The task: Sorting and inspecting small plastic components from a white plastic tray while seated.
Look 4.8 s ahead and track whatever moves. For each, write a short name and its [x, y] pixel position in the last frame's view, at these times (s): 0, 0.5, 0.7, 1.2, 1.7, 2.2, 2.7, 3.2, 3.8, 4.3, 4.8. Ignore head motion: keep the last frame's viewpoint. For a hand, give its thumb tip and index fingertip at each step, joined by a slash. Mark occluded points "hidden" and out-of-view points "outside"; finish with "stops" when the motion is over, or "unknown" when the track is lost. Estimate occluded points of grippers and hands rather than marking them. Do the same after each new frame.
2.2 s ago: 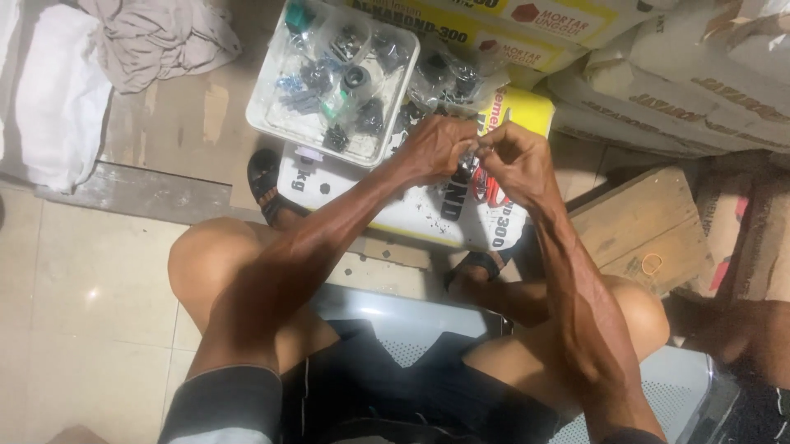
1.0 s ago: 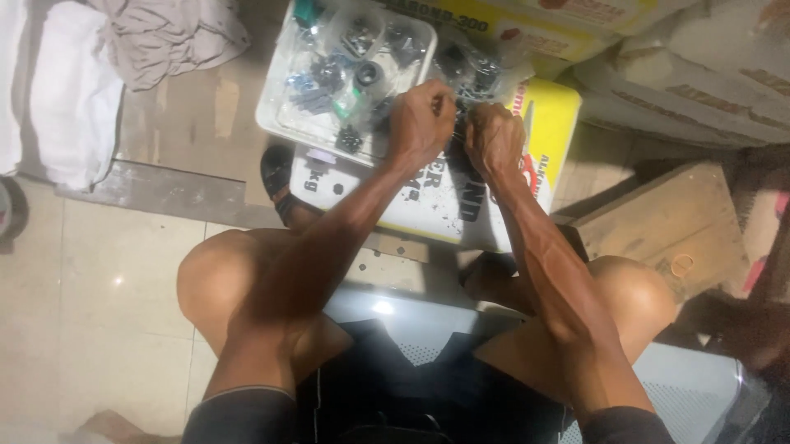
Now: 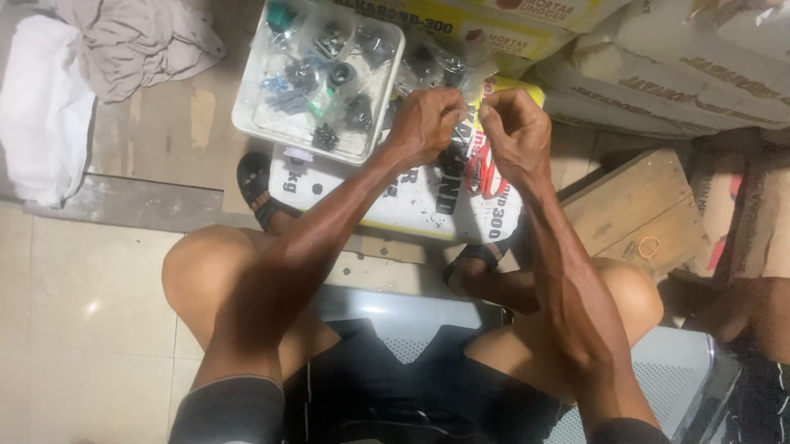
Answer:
small clear plastic bag of parts: [474, 111] [485, 117] [479, 126] [468, 140] [462, 144] [447, 145] [453, 160] [458, 162] hidden hidden [482, 135]
left hand: [455, 114]/[461, 122] [485, 110]/[473, 104] [474, 116]/[472, 125] [429, 151]/[430, 150] [403, 159]/[402, 154] [442, 147]/[446, 144] [455, 162]/[451, 161] [455, 155]/[460, 156] [429, 137]/[430, 135] [417, 155]/[420, 154] [423, 152]/[426, 153]
right hand: [487, 108]/[485, 103] [495, 113]/[495, 117] [482, 123]/[485, 125] [479, 154]/[474, 144] [467, 150]/[465, 143] [447, 149]/[454, 151] [453, 172]/[456, 166] [455, 164]/[462, 164] [464, 164]/[465, 156] [476, 134]/[473, 128] [485, 134]/[486, 121]

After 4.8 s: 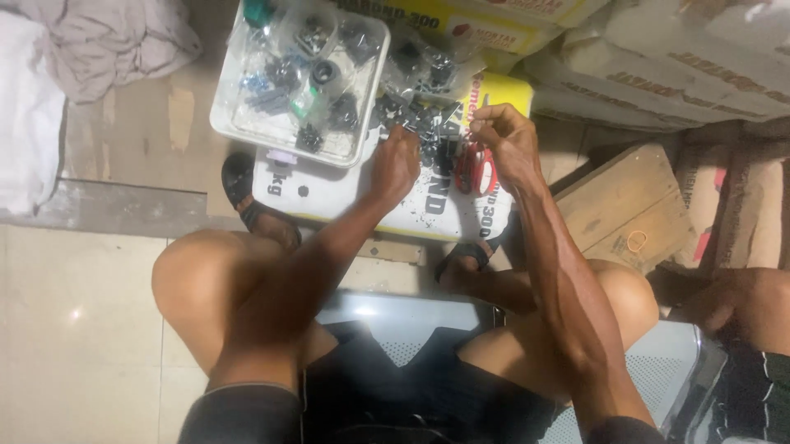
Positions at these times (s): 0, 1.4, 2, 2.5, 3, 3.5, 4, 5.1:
small clear plastic bag of parts: [470, 128] hidden hidden hidden [479, 125] [452, 138] [444, 142] hidden
left hand: [411, 146]/[414, 148] [399, 92]/[405, 94] [401, 110]/[405, 124] [416, 150]/[415, 151] [420, 136]/[427, 138] [435, 124]/[439, 125] [439, 123]/[446, 122] [399, 145]/[403, 149]
right hand: [474, 127]/[474, 114] [420, 131]/[408, 129] [456, 113]/[458, 121] [459, 126]/[456, 126] [482, 125]/[483, 119] [467, 131]/[462, 127] [451, 129]/[446, 126] [411, 129]/[412, 119]

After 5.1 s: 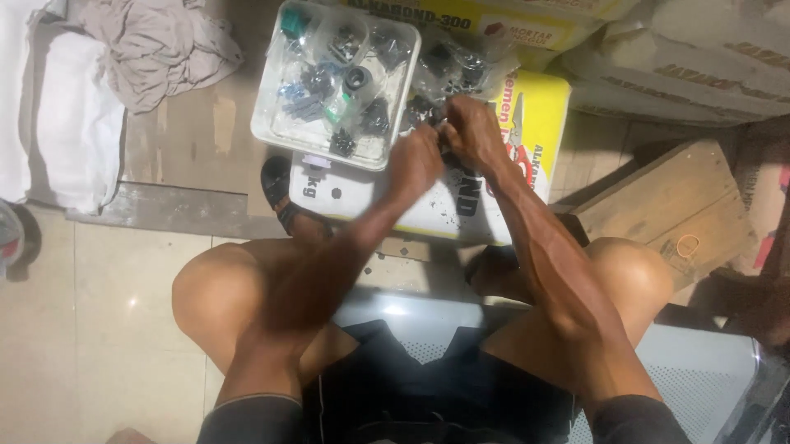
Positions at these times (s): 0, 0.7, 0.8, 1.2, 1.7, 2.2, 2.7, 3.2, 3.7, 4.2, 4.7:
small clear plastic bag of parts: hidden hidden hidden [472, 128] [470, 146] [468, 114] [448, 111] [454, 123] [460, 135] [467, 148] [465, 143]
left hand: [433, 145]/[437, 149] [447, 162]/[451, 158] [446, 161]/[449, 159] [449, 142]/[456, 138] [461, 138]/[464, 134] [463, 101]/[468, 108] [434, 127]/[438, 129] [444, 167]/[442, 161] [453, 171]/[452, 171] [452, 133]/[454, 127] [462, 145]/[471, 148]
right hand: [445, 129]/[447, 119] [458, 146]/[462, 140] [461, 153]/[463, 141] [482, 137]/[481, 133] [479, 150]/[473, 151] [471, 123]/[471, 102] [451, 126]/[458, 118] [471, 136]/[475, 134] [470, 142]/[472, 142] [477, 151]/[469, 154] [469, 147]/[463, 147]

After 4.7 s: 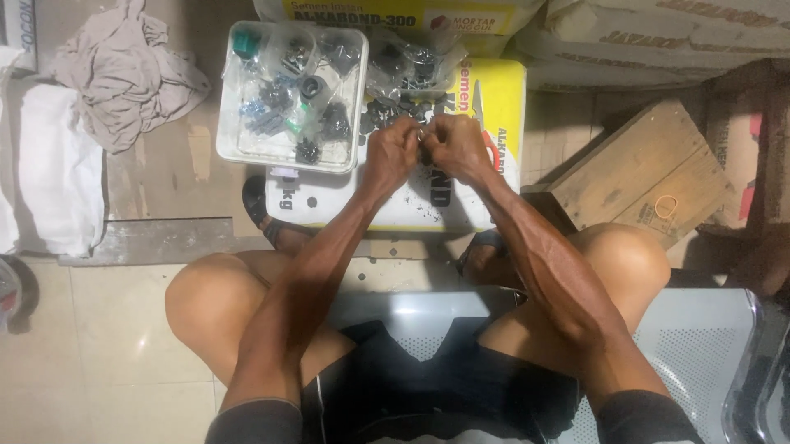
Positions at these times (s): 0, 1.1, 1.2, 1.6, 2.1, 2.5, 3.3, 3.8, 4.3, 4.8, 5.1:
small clear plastic bag of parts: [421, 136] [409, 114] [409, 114] [420, 120] [433, 128] [426, 141] [425, 117] [423, 110] [436, 119] [452, 131] [459, 129]
left hand: [418, 138]/[426, 139] [409, 129]/[406, 127] [416, 151]/[415, 151] [412, 146]/[414, 146] [414, 145]/[414, 143] [411, 134]/[416, 131] [414, 115]/[423, 110] [422, 163]/[424, 161] [425, 160]/[427, 156] [425, 153]/[430, 152] [404, 128]/[407, 127]
right hand: [427, 139]/[421, 140] [425, 116]/[418, 118] [416, 123]/[418, 113] [424, 120]/[423, 119] [445, 135]/[443, 131] [435, 138]/[437, 146] [430, 124]/[422, 113] [425, 118]/[424, 113] [440, 148]/[438, 137] [459, 134]/[450, 128] [462, 138]/[455, 121]

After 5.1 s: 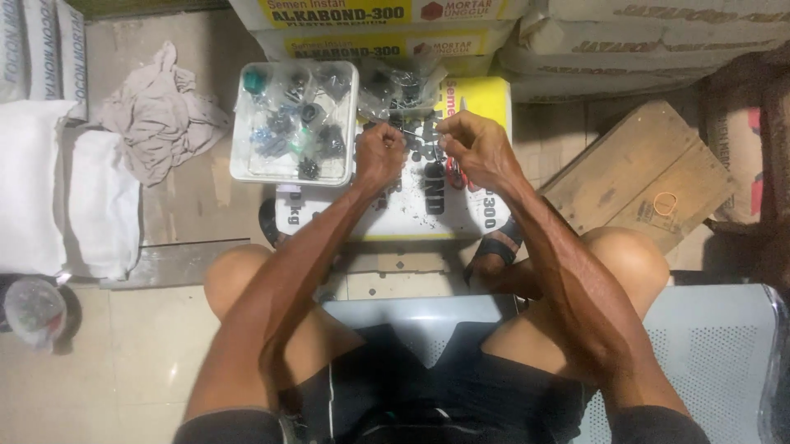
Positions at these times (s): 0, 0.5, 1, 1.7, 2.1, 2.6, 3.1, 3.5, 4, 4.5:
small clear plastic bag of parts: [439, 136] [417, 144] [409, 135] hidden hidden [416, 120] [432, 127] [437, 119] [471, 127] [448, 118]
left hand: [397, 141]/[400, 141] [399, 133]/[401, 126] [407, 126]/[417, 123] [380, 112]/[390, 104] [382, 99]/[386, 98] [409, 140]/[414, 147] [408, 165]/[410, 178] [414, 159]/[414, 171] [407, 162]/[407, 167] [396, 115]/[403, 117]
right hand: [442, 143]/[435, 129] [425, 147]/[412, 131] [414, 140]/[406, 126] [394, 120]/[394, 130] [422, 117]/[414, 130] [417, 143]/[432, 142] [441, 135]/[434, 136] [437, 128]/[435, 113] [468, 129]/[472, 111] [443, 114]/[440, 108]

